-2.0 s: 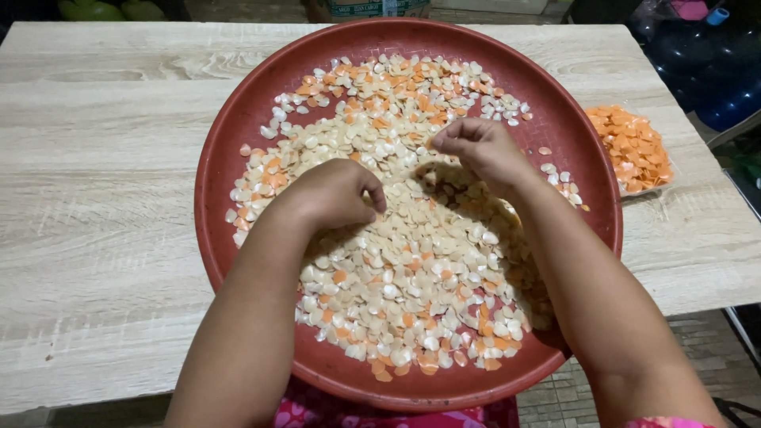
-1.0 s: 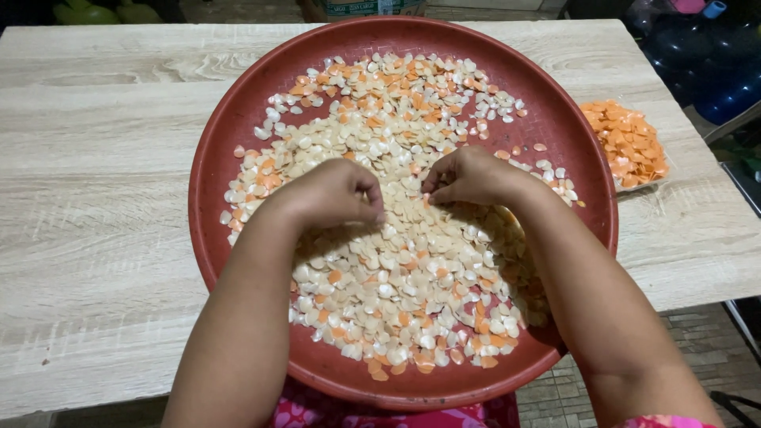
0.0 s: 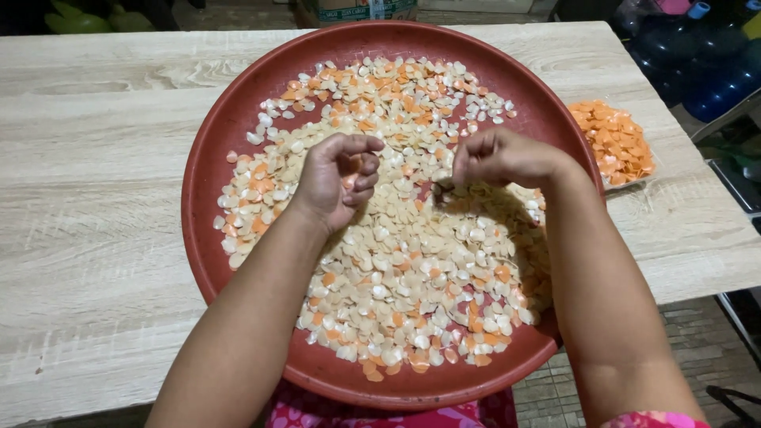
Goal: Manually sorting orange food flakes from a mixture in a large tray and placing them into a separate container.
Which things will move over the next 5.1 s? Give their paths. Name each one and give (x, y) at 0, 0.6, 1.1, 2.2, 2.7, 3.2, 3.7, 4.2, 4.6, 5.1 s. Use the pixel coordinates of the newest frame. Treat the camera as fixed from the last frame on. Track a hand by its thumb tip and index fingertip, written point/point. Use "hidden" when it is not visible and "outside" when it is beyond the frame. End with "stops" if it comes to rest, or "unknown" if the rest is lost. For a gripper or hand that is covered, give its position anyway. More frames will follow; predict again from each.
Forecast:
left hand: (357, 145)/(375, 146) (378, 145)/(386, 156) (378, 142)/(384, 153) (406, 270)/(405, 260) (363, 194)/(365, 196) (374, 228)/(372, 218) (347, 170)/(347, 161) (376, 199)/(384, 193) (379, 182)/(380, 172) (347, 162)/(350, 156)
right hand: (464, 169)/(459, 175) (479, 158)/(474, 152) (428, 170)/(426, 159) (457, 117)/(463, 126) (443, 177)/(445, 170) (410, 266)/(385, 209) (450, 167)/(452, 149) (450, 225)/(445, 202) (409, 193)/(398, 173) (445, 157)/(446, 140)

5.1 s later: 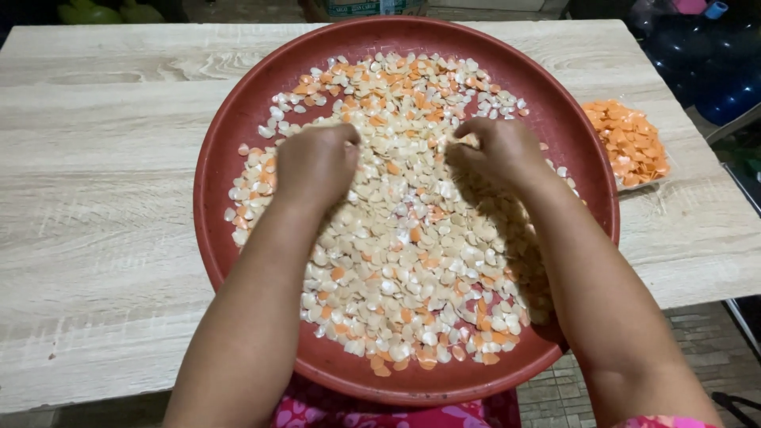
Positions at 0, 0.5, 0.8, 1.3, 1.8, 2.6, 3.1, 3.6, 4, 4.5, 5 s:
handful of orange flakes: hidden hidden hidden (358, 147) hidden hidden hidden hidden (369, 178) (382, 172) hidden
left hand: (357, 156)/(360, 150) (398, 174)/(396, 170) (393, 168)/(385, 174) (359, 124)/(355, 136) (415, 239)/(404, 234) (398, 160)/(401, 164) (427, 194)/(422, 192) (418, 202)/(413, 203) (385, 145)/(383, 152) (399, 142)/(411, 155) (420, 224)/(418, 223)
right hand: (455, 153)/(456, 136) (439, 185)/(436, 179) (452, 169)/(452, 160) (414, 202)/(419, 192) (430, 174)/(433, 174) (443, 199)/(450, 192) (438, 203)/(447, 196) (455, 125)/(459, 126) (431, 148)/(430, 136) (493, 105)/(484, 112) (439, 203)/(440, 192)

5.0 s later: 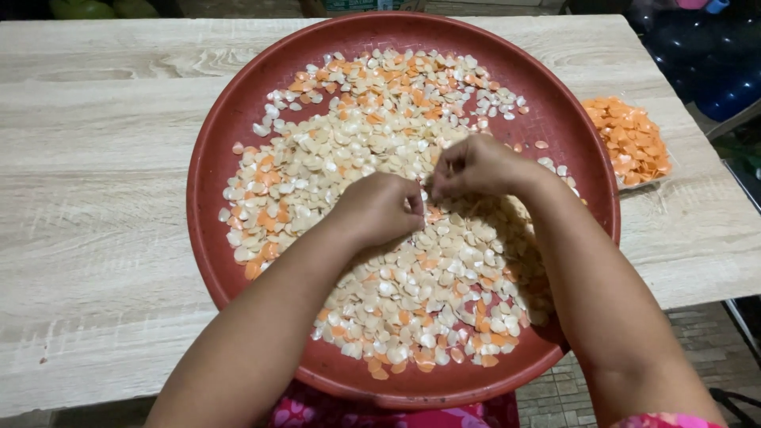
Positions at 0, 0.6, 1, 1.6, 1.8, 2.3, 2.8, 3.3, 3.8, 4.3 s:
left hand: (418, 226)/(416, 225) (416, 221)/(412, 219) (422, 204)/(418, 208) (399, 157)/(395, 163) (375, 141)/(381, 149) (423, 206)/(429, 204) (371, 173)/(376, 172) (407, 214)/(405, 213) (414, 195)/(409, 198) (359, 133)/(365, 144)
right hand: (437, 204)/(439, 193) (437, 212)/(441, 201) (479, 147)/(477, 140) (435, 216)/(437, 208) (424, 213)/(427, 206) (471, 153)/(465, 151) (436, 213)/(436, 206) (432, 205)/(435, 203) (431, 211)/(434, 205) (425, 182)/(425, 189)

